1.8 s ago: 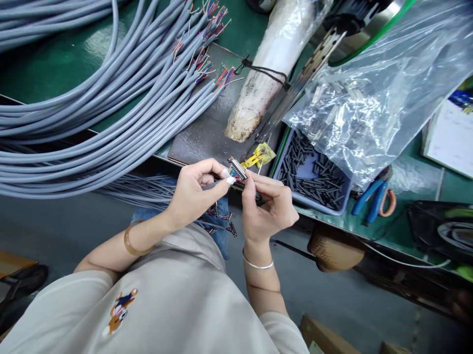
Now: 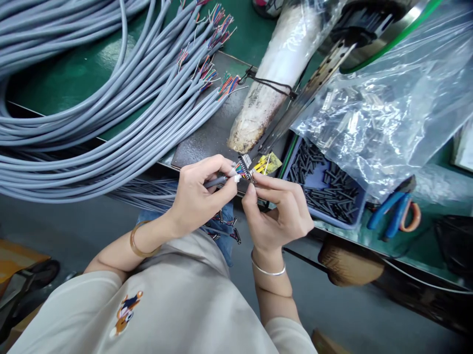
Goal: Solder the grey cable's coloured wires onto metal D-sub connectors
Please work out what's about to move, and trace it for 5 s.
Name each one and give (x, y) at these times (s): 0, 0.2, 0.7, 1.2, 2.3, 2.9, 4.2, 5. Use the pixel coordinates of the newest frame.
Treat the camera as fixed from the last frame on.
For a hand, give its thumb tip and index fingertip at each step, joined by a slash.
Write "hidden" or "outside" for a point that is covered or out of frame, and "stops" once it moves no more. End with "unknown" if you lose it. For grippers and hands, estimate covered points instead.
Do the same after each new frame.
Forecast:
grey cable with coloured wires: (217, 182) (217, 180) (216, 181) (218, 209) (221, 197) (219, 206) (225, 219) (215, 186)
metal D-sub connector: (247, 167) (246, 166) (243, 169) (251, 202) (242, 209) (244, 213) (248, 209) (239, 181)
left hand: (236, 179)/(232, 185) (235, 177)/(233, 184) (233, 179)/(233, 185) (239, 215)/(234, 207) (241, 203)/(233, 198) (241, 212)/(234, 209) (240, 224)/(238, 229) (241, 192)/(221, 188)
right hand: (246, 185)/(250, 194) (246, 183)/(249, 191) (243, 186)/(245, 193) (251, 203)/(256, 209) (334, 166)/(331, 171) (258, 200)/(252, 203) (249, 203)/(242, 187) (277, 205)/(286, 203)

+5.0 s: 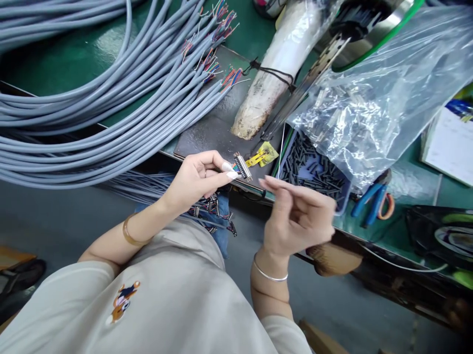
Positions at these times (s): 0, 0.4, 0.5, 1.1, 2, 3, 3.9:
grey cable with coloured wires: (220, 172) (221, 168) (221, 167) stops
metal D-sub connector: (242, 166) (247, 156) (248, 154) (250, 149) (247, 154) (241, 162) (250, 151)
thin silver solder wire: hidden hidden hidden (272, 145) (272, 146) (306, 163) (273, 145)
left hand: (244, 176)/(224, 175) (243, 166)/(235, 167) (244, 164)/(236, 165) (250, 163)/(239, 162) (248, 167)/(235, 166) (245, 175)/(227, 170) (249, 162)/(237, 161)
right hand: (277, 189)/(286, 185) (250, 178)/(252, 181) (250, 176)/(254, 179) (254, 170)/(254, 173) (249, 169)/(251, 178) (250, 184)/(254, 176) (252, 167)/(254, 167)

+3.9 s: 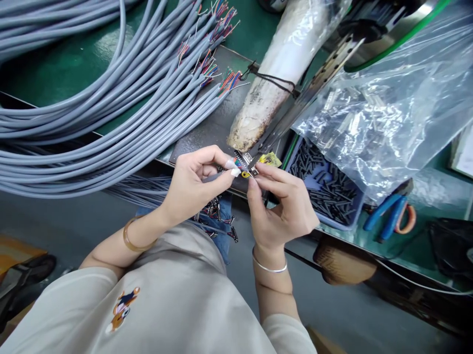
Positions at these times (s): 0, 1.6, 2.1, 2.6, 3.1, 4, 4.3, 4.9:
grey cable with coloured wires: (216, 176) (216, 206) (209, 208) (195, 217) hidden hidden hidden hidden
metal D-sub connector: (247, 163) (244, 201) (232, 211) (215, 223) hidden hidden hidden hidden
grey cable with coloured wires: hidden hidden hidden hidden (189, 126) (240, 211) (235, 203) (227, 198)
thin silver solder wire: (272, 157) hidden hidden (327, 208) (334, 224) (304, 185) (295, 172) (278, 165)
left hand: (245, 175)/(232, 174) (241, 214)/(235, 213) (227, 220)/(220, 212) (210, 223)/(213, 220) (191, 132)/(191, 129) (242, 229)/(245, 213) (237, 212)/(239, 204) (242, 211)/(238, 206)
right hand: (249, 180)/(250, 181) (243, 203)/(251, 208) unknown

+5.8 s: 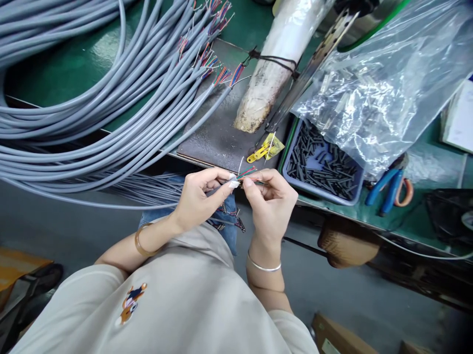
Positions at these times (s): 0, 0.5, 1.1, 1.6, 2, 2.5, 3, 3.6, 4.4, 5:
left hand: (246, 188)/(236, 185) (241, 184)/(234, 180) (241, 184)/(238, 182) (240, 187)/(244, 186) (239, 188)/(244, 185) (240, 186)/(243, 184) (253, 196)/(241, 188) (254, 197)/(240, 186) (250, 190)/(239, 187) (252, 183)/(239, 177)

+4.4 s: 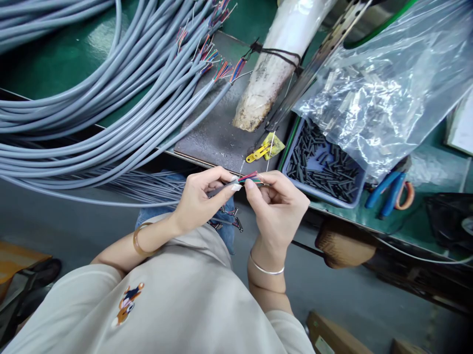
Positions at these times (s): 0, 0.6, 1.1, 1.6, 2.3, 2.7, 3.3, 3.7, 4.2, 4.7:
grey cable with coloured wires: (229, 184) (229, 182) (227, 179) (230, 187) (222, 190) (225, 182) (220, 189) (208, 186) (182, 197) (193, 200)
thin silver solder wire: (271, 151) (266, 154) (264, 153) (267, 153) (276, 151) (277, 152) (275, 158) (269, 161) (270, 168) (286, 154)
left hand: (247, 191)/(237, 187) (250, 184)/(237, 177) (246, 181)/(230, 182) (250, 196)/(235, 189) (244, 196)/(235, 192) (242, 182)/(228, 182) (238, 180)/(224, 182) (222, 180)/(213, 180) (178, 199)/(180, 194) (201, 203)/(188, 198)
right hand: (247, 179)/(244, 182) (242, 181)/(241, 184) (242, 179)/(241, 184) (243, 184)/(243, 186) (251, 187)/(250, 171) (252, 185)/(249, 177) (256, 189)/(249, 188) (240, 189)/(233, 183) (239, 197)/(233, 189) (251, 205)/(258, 192)

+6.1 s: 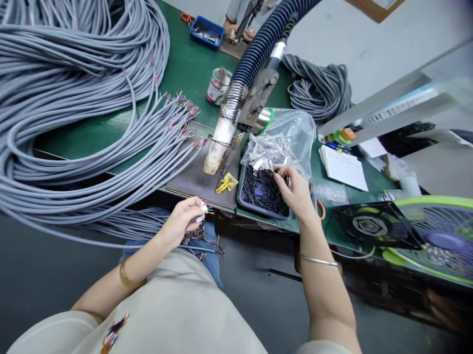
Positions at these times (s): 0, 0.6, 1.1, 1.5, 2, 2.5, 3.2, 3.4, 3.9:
grey cable with coloured wires: (197, 212) (204, 206) (199, 201) (205, 202) (206, 201) (207, 194) (206, 189) stops
metal D-sub connector: hidden (266, 175) (282, 192) (244, 204) (227, 196) (223, 190) stops
left hand: (211, 208)/(202, 211) (218, 206)/(210, 208) (211, 200)/(203, 202) (220, 203)/(209, 203) (221, 201)/(212, 202) (220, 194)/(211, 195) stops
right hand: (275, 175)/(277, 178) (262, 177)/(263, 179) (287, 187)/(295, 193) (249, 205)/(258, 212) (231, 204)/(232, 204) (227, 197)/(226, 200) stops

